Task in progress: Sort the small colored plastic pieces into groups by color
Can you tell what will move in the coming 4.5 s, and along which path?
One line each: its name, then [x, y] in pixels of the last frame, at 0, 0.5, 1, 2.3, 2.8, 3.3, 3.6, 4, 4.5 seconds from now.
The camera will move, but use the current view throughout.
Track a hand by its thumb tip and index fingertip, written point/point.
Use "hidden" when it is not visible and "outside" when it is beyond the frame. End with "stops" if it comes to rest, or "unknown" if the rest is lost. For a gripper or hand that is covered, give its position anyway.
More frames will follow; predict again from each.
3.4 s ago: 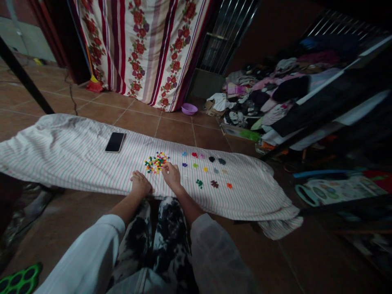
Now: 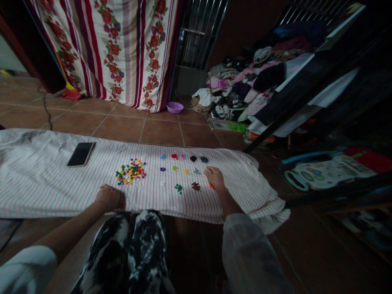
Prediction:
right hand: [206, 171]/[206, 168] [208, 171]/[204, 171] [209, 172]/[208, 169] [132, 186]/[131, 183] [134, 185]/[133, 180] [144, 182]/[142, 177] [145, 180]/[142, 175] [142, 179]/[142, 175] [143, 178]/[143, 179]

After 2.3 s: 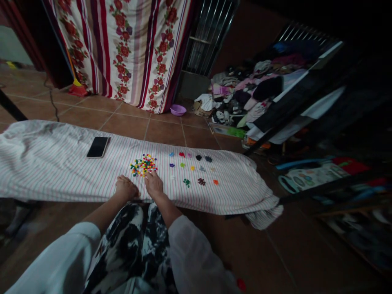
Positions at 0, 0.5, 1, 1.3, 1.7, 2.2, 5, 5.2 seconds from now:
small beige plastic piece: hidden hidden [154, 171] [154, 170] [154, 170] [154, 171] [214, 170] hidden
left hand: [144, 195]/[133, 186] [139, 192]/[129, 179] stops
right hand: [146, 179]/[144, 176] [147, 178]/[146, 173] [157, 176]/[154, 172] [157, 174]/[154, 169] [154, 173]/[153, 170] [155, 173]/[155, 173] [218, 174]/[216, 171] unknown

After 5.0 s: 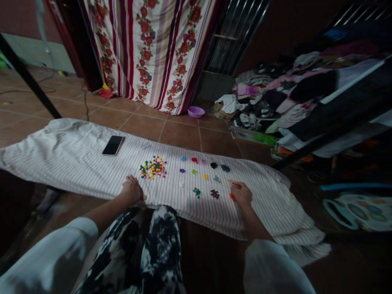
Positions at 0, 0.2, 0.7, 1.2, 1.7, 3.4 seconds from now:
left hand: [145, 196]/[135, 180] [146, 196]/[136, 180] [146, 195]/[137, 179] [144, 196]/[141, 182] [144, 195]/[140, 181] [148, 201]/[149, 193]

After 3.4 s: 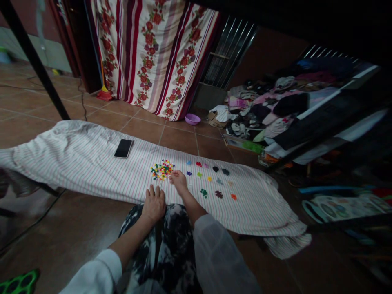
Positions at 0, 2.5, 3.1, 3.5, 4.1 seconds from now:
small beige plastic piece: [171, 175] hidden [233, 185] hidden hidden

